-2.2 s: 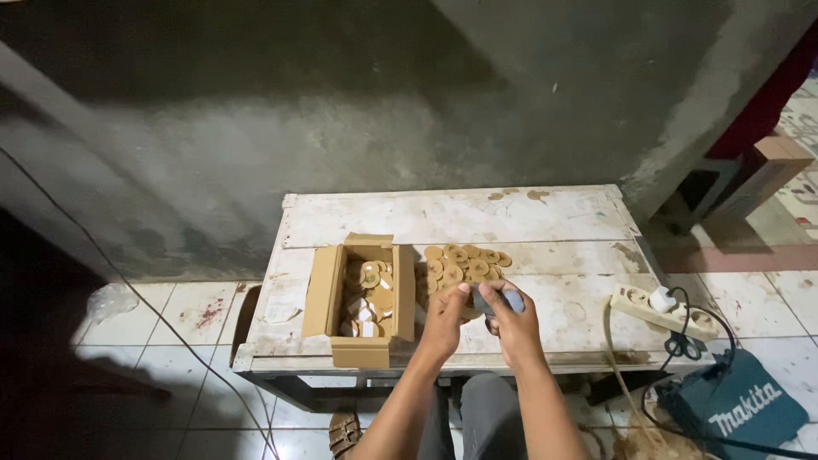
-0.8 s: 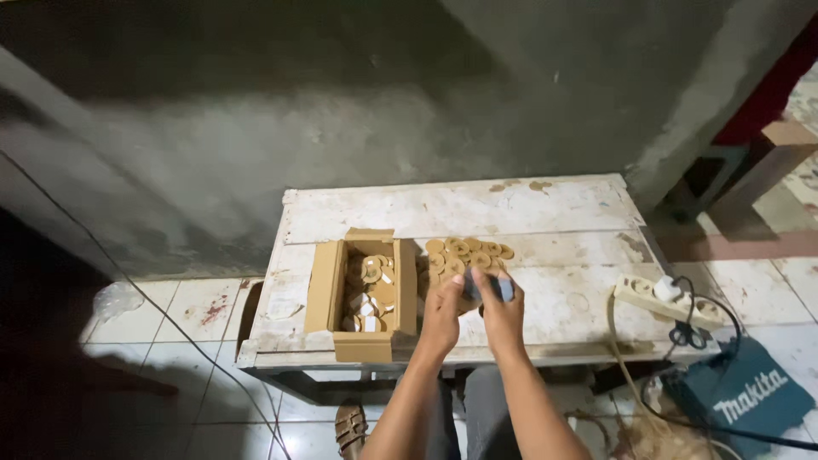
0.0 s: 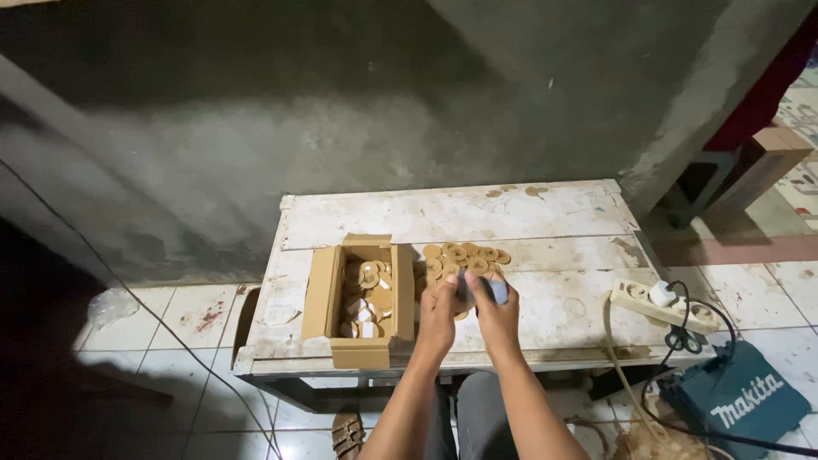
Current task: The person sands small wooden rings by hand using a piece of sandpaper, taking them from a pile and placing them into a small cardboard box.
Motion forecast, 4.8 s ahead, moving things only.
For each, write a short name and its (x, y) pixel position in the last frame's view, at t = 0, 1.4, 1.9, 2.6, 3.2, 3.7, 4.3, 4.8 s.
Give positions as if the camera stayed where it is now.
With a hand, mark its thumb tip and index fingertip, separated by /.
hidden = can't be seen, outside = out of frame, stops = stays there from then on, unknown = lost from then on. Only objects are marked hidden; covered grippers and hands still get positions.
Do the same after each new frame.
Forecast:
grey-blue sandpaper piece: (488, 291) (487, 300) (491, 298) (495, 288) (491, 299) (488, 296) (484, 307) (483, 308)
left hand: (453, 280)/(463, 303) (447, 281)/(464, 298) (454, 282)/(466, 304) (453, 280)/(466, 302) (454, 277)/(463, 300) (451, 281)/(460, 303) (439, 276)/(465, 280) (441, 284)/(448, 309)
right hand: (462, 272)/(470, 281) (459, 275)/(474, 291) (465, 282)/(474, 301) (467, 274)/(472, 289) (455, 274)/(468, 289) (461, 276)/(470, 295) (466, 293)/(465, 287) (464, 293)/(457, 301)

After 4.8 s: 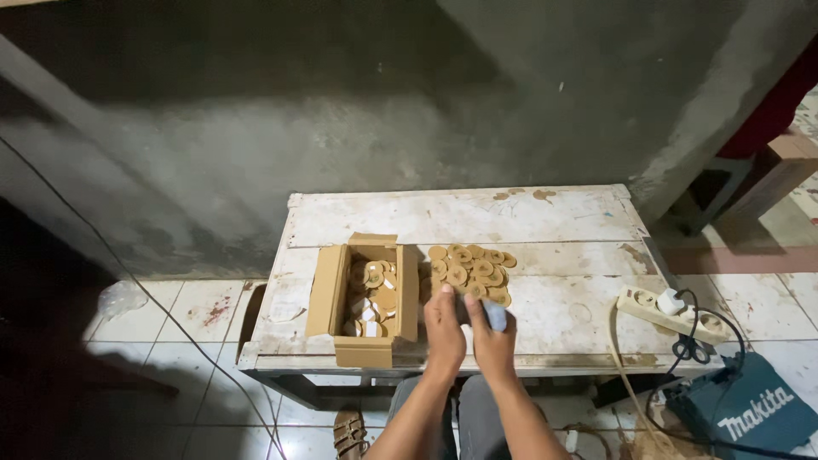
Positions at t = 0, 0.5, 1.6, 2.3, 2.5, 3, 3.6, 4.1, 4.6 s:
grey-blue sandpaper piece: (488, 313) (497, 302) (461, 310) (469, 327) (473, 326) (471, 325) (458, 298) (463, 350) (459, 353)
left hand: (446, 288)/(453, 314) (445, 296)/(466, 313) (399, 314)/(395, 311) (388, 313)/(383, 305) (385, 317)/(383, 306) (380, 319)/(377, 302) (392, 306)/(376, 299) (391, 301)/(380, 305) (384, 306)/(378, 308)
right hand: (469, 298)/(462, 306) (476, 281)/(477, 297) (460, 301)/(462, 314) (471, 321)/(469, 318) (475, 315)/(475, 308) (473, 308)/(473, 306) (469, 309)/(473, 299) (469, 341)/(467, 326) (457, 361)/(458, 340)

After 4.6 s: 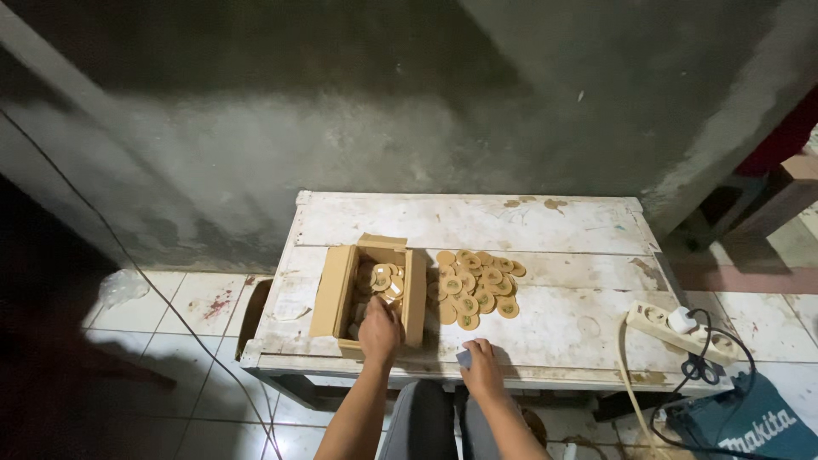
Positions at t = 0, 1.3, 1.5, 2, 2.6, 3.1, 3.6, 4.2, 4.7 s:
grey-blue sandpaper piece: (464, 359) (505, 302) (509, 299) (516, 327) (488, 313) (486, 317) (486, 311) (486, 314) (511, 292)
left hand: (391, 309)/(385, 310) (472, 309)/(470, 318) (475, 308)/(482, 325) (465, 310)/(465, 329) (460, 300)/(456, 324) (464, 300)/(454, 316) (472, 295)/(470, 314) (465, 285)/(474, 299) (467, 280)/(465, 297)
right hand: (462, 368)/(463, 346) (501, 294)/(501, 292) (515, 295)/(522, 292) (497, 323)/(494, 315) (493, 327)/(483, 325) (491, 322)/(484, 322) (496, 316)/(481, 291) (493, 318)/(484, 293) (523, 305)/(522, 281)

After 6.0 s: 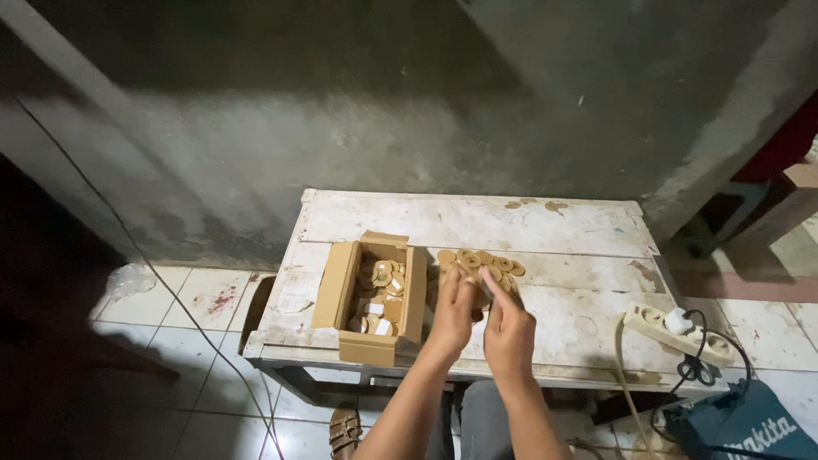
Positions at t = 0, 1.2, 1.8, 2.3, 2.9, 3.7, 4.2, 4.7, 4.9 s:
grey-blue sandpaper piece: (487, 289) (498, 281) (485, 294) (476, 300) (479, 305) (486, 301) (483, 310) (478, 309) (486, 297)
left hand: (471, 276)/(476, 287) (466, 269)/(469, 276) (451, 263)/(458, 277) (449, 263)/(453, 280) (458, 267)/(461, 283) (464, 275)/(467, 288) (463, 278)/(467, 291) (464, 278)/(467, 294) (470, 280)/(466, 298)
right hand: (500, 300)/(486, 269) (503, 281)/(500, 267) (476, 301)/(465, 282) (467, 309)/(465, 288) (483, 289)/(489, 295) (492, 284)/(497, 293) (488, 287)/(494, 290) (483, 293)/(488, 294) (490, 285)/(497, 286)

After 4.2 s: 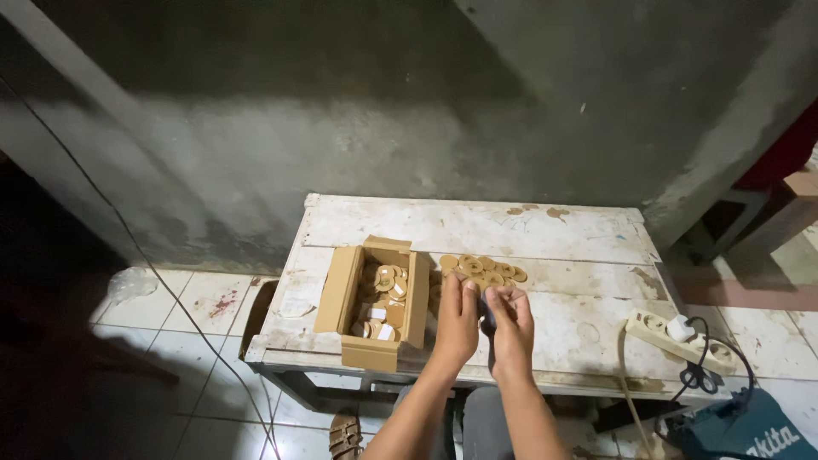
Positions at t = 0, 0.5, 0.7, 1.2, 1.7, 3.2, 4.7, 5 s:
right hand: (492, 292)/(498, 294) (487, 297)/(492, 298) (493, 289)/(500, 291) (488, 300)/(491, 304) (484, 285)/(491, 288) (482, 292)/(486, 298) stops

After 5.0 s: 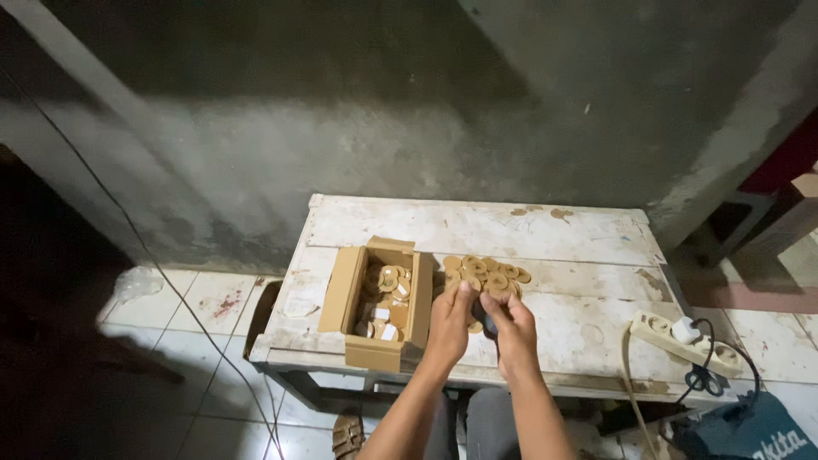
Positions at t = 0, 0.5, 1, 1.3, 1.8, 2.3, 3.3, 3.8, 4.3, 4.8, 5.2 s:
grey-blue sandpaper piece: (483, 314) (485, 308) (480, 310) (489, 311) (486, 313) (492, 307) (481, 300) (483, 296) (484, 303) (494, 303) (487, 304)
small round wooden disc: (470, 293) (476, 293) (471, 287) (473, 294) (471, 294) (481, 306) (471, 292) (470, 285) (474, 290) (484, 299) (477, 296)
left hand: (463, 286)/(479, 306) (475, 289)/(487, 313) (466, 283)/(478, 312) (469, 294)/(484, 307) (461, 287)/(465, 314) (471, 289)/(483, 324) (469, 285)/(479, 315) (466, 281)/(475, 311) stops
right hand: (481, 292)/(486, 304) (483, 286)/(487, 299) (480, 288)/(482, 302) (491, 286)/(492, 300) (488, 292)/(489, 293) (493, 284)/(495, 283) (483, 280)/(486, 283) (482, 280)/(484, 292) (489, 287)/(490, 291) (500, 286)/(503, 291) (489, 290)/(492, 292)

